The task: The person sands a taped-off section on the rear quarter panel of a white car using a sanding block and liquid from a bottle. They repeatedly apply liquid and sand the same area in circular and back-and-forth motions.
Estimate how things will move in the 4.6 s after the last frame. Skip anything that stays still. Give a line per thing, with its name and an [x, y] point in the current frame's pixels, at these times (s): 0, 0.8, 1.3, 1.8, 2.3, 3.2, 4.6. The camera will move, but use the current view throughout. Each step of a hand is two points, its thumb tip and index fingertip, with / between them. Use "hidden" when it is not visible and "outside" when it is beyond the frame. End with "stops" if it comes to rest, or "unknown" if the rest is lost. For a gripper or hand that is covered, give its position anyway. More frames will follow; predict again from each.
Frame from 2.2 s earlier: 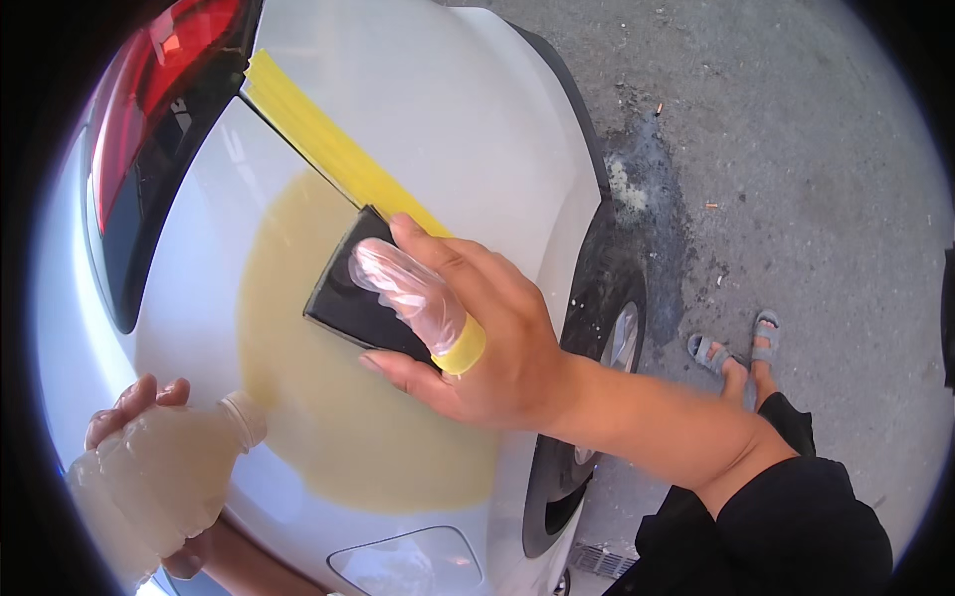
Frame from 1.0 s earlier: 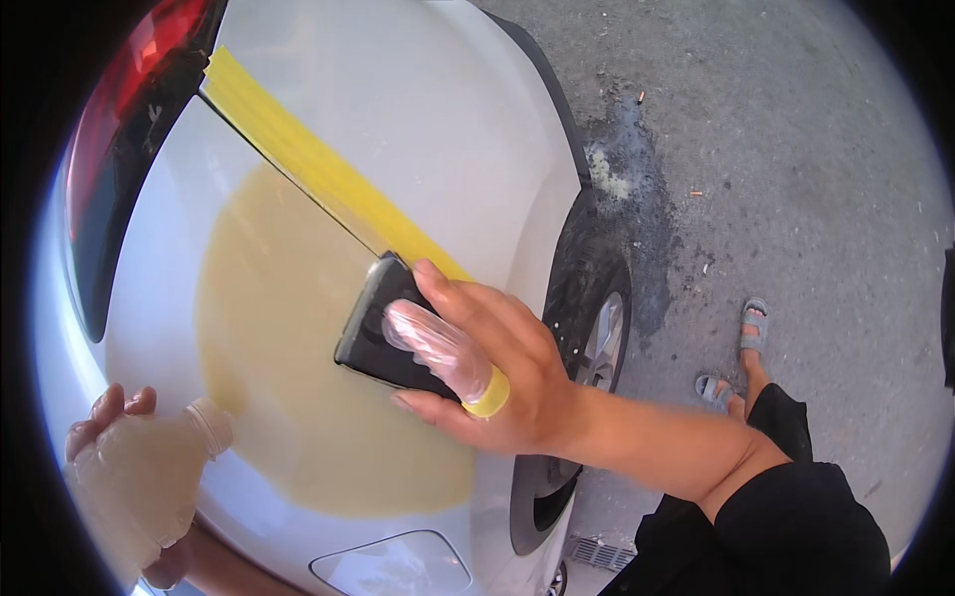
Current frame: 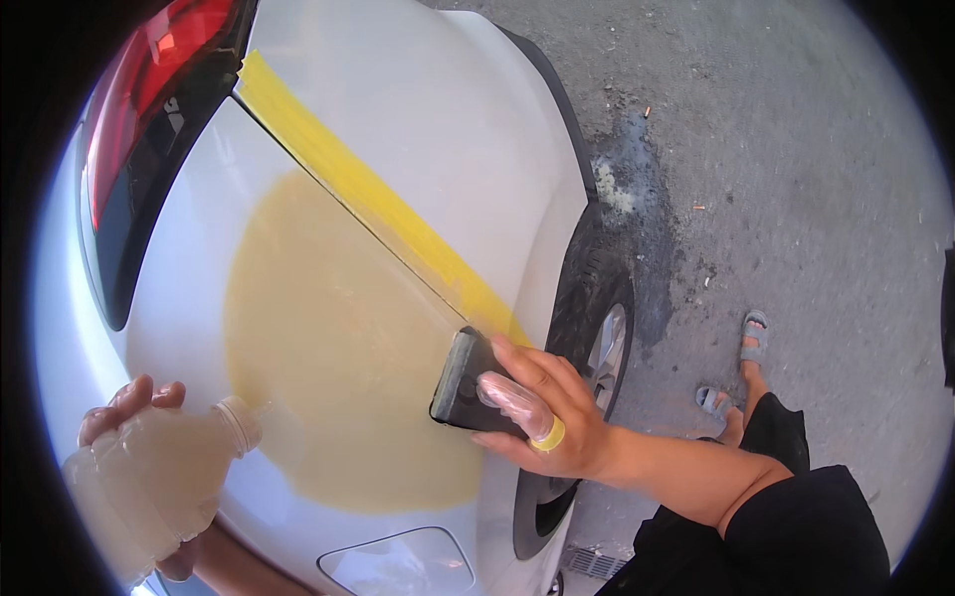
black sanding block: [480, 387] [418, 399] [425, 430] [367, 404] [268, 281] [267, 283] [358, 445]
translucent plastic water bottle: [149, 480] [151, 478] [141, 487] [133, 493] [133, 498] [135, 495] [125, 489]
left hand: [159, 557]/[110, 410] [203, 565]/[121, 379] [208, 574]/[116, 388] [194, 556]/[106, 384] [190, 544]/[105, 375] [187, 536]/[105, 377] [167, 532]/[92, 381]
right hand: [472, 429]/[477, 366] [438, 442]/[424, 392] [435, 464]/[419, 419] [394, 448]/[353, 398] [328, 365]/[282, 265] [318, 358]/[272, 264] [386, 468]/[343, 418]

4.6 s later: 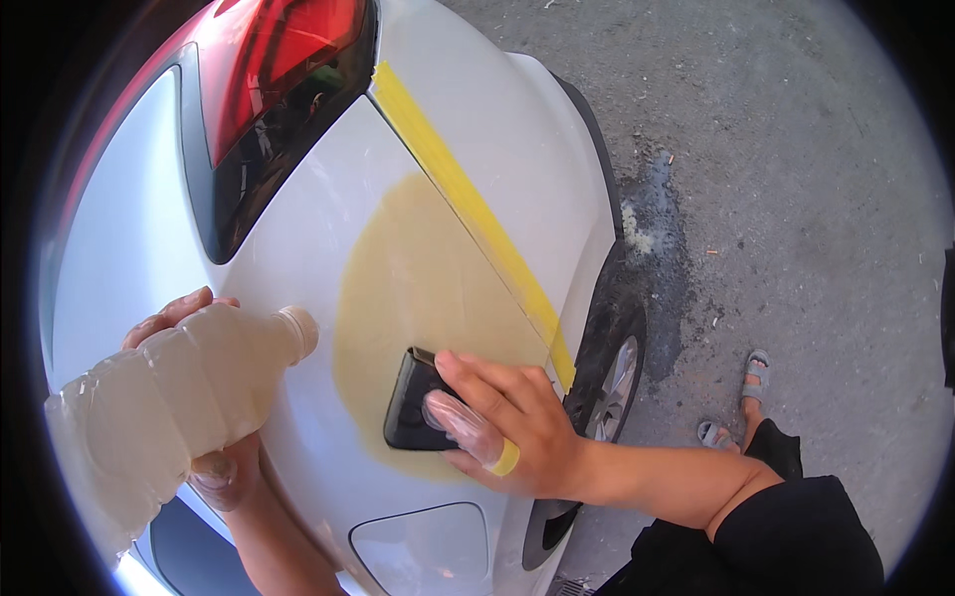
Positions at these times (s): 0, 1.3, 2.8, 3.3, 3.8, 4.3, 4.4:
black sanding block: [433, 404] [494, 382] [390, 317] [437, 417] [450, 355] [408, 255] [387, 225]
translucent plastic water bottle: [176, 410] [184, 392] [172, 415] [176, 413] [173, 409] stops
right hand: [446, 434]/[435, 371] [495, 426]/[503, 358] [408, 370]/[387, 288] [452, 446]/[429, 395] [457, 396]/[459, 329] [416, 311]/[423, 222] [406, 308]/[412, 220]

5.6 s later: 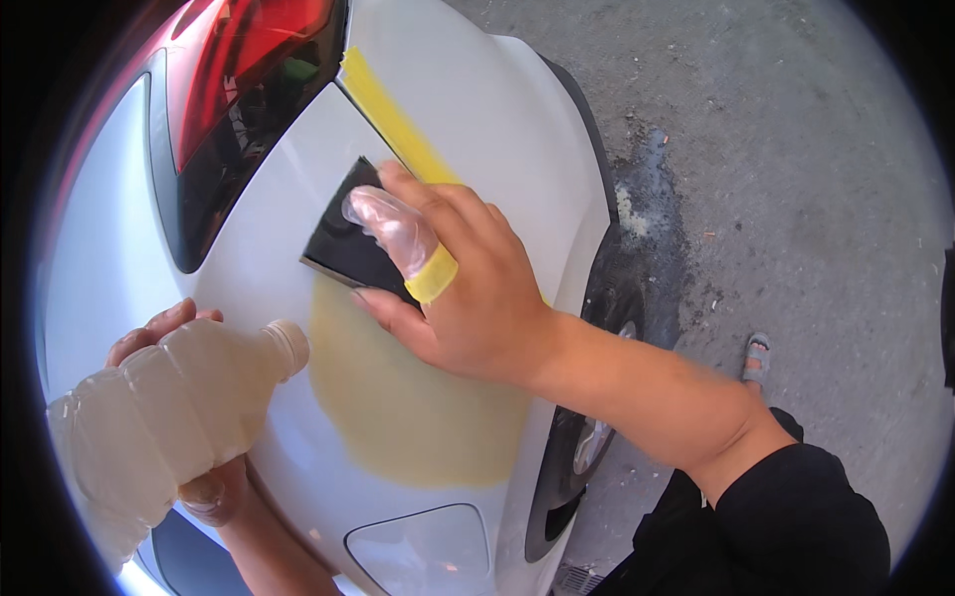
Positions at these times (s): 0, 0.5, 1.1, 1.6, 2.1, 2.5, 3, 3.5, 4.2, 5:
black sanding block: [364, 238] [355, 237] [426, 455] [469, 457] [485, 413] [495, 451] [466, 381] [399, 282] [470, 446] [633, 505]
translucent plastic water bottle: [167, 420] [170, 400] [157, 407] [164, 397] [162, 407] [164, 431] [157, 417] [150, 449] [161, 420] [441, 551]
left hand: [213, 482]/[145, 313] [208, 470]/[137, 302] [185, 456]/[132, 312] [197, 454]/[144, 314] [216, 469]/[157, 316] [226, 488]/[148, 336] [216, 479]/[143, 314] [216, 509]/[132, 329] [239, 473]/[162, 308] [396, 490]/[407, 483]
right hand: [393, 317]/[388, 211] [380, 300]/[374, 195] [442, 468]/[422, 432] [471, 477]/[464, 443] [484, 446]/[495, 400] [493, 471]/[497, 443] [463, 421]/[483, 354] [406, 328]/[414, 237] [479, 467]/[467, 452] [638, 503]/[590, 433]

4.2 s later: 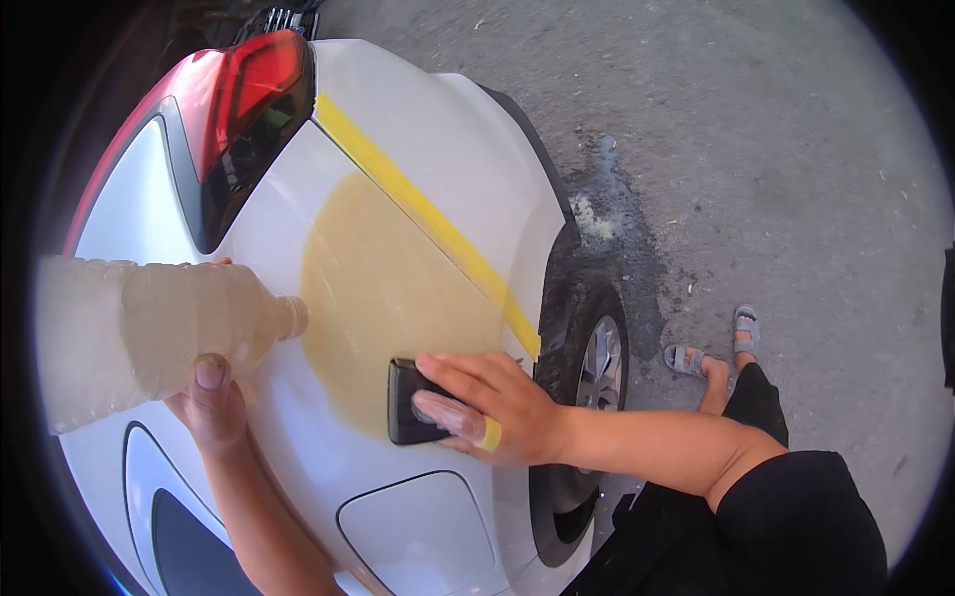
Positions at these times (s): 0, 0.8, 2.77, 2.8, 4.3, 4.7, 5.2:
black sanding block: [427, 402] [587, 428] [650, 375] [651, 371] [647, 498] [621, 509] [622, 496]
translucent plastic water bottle: [161, 331] [397, 493] [638, 433] [640, 431] [622, 541] [597, 554] [588, 547]
left hand: [211, 362]/[175, 264] [353, 432]/[351, 398] [463, 386]/[449, 328] [461, 380]/[443, 319] [487, 422]/[478, 372] [448, 414]/[400, 362] [398, 264]/[316, 217]
right hand: [445, 433]/[417, 395] [578, 405]/[531, 366] [641, 314]/[560, 352] [646, 309]/[560, 349] [654, 471]/[594, 463] [628, 490]/[563, 467] [650, 466]/[559, 440]

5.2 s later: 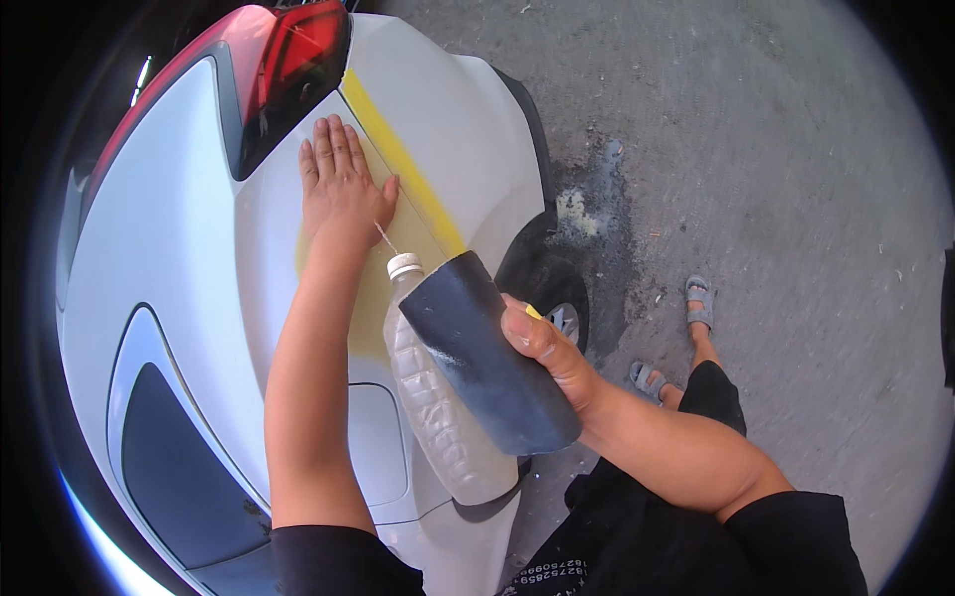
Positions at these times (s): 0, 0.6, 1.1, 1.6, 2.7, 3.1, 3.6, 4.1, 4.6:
black sanding block: [488, 355] [499, 349] [508, 335] [509, 339] [567, 343] [521, 360] [563, 348] [505, 343] [558, 234]
translucent plastic water bottle: [448, 395] [457, 390] [467, 374] [466, 382] [535, 376] [496, 384] [487, 356] [534, 328] [512, 221]
left hand: [390, 174]/[343, 125] [436, 255]/[410, 196] [424, 223]/[405, 173] [451, 312]/[451, 269] [499, 345]/[514, 316] [457, 368]/[491, 319] [512, 396]/[470, 325] [564, 350]/[519, 287] [566, 238]/[626, 257]
right hand: [504, 310]/[454, 300] [512, 300]/[462, 303] [516, 284]/[479, 298] [516, 287]/[470, 310] [568, 278]/[522, 299] [502, 316]/[493, 314] [570, 305]/[522, 283] [491, 308]/[481, 287] [509, 199]/[517, 177]

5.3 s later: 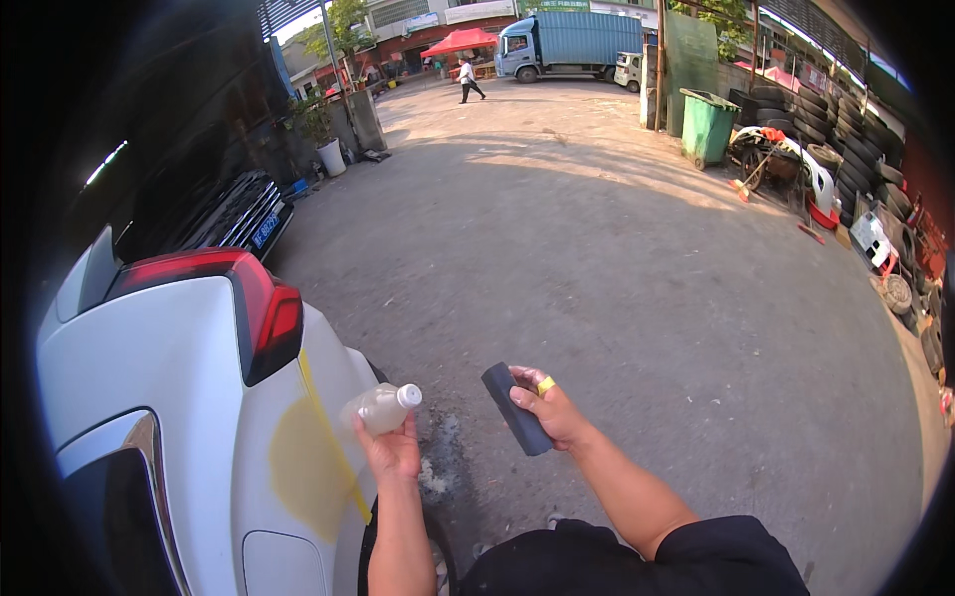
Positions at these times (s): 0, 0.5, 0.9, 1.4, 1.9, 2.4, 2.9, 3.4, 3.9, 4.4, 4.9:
black sanding block: [518, 408] [454, 455] [354, 455] [311, 426] [304, 408] [299, 429] [296, 422] [298, 422] [304, 422] [313, 426] [302, 405]
translucent plastic water bottle: [379, 410] [233, 368] [203, 367] [217, 370] [214, 376] [209, 379] [212, 378] [212, 380] [208, 383] [204, 387] [201, 390]
left hand: [349, 413]/[370, 398] [248, 374]/[219, 357] [231, 395]/[213, 361] [231, 387]/[206, 341] [225, 377]/[186, 334] [217, 369]/[179, 332] [221, 375]/[182, 332] [221, 374]/[182, 332] [216, 373]/[177, 334] [201, 368]/[180, 335] [214, 368]/[168, 333]
right hand: [511, 390]/[509, 371] [442, 444]/[438, 420] [351, 471]/[349, 444] [308, 446]/[311, 413] [302, 432]/[306, 396] [296, 450]/[300, 414] [296, 445]/[301, 403] [296, 448]/[300, 410] [302, 445]/[308, 406] [310, 446]/[316, 411] [298, 427]/[307, 389]

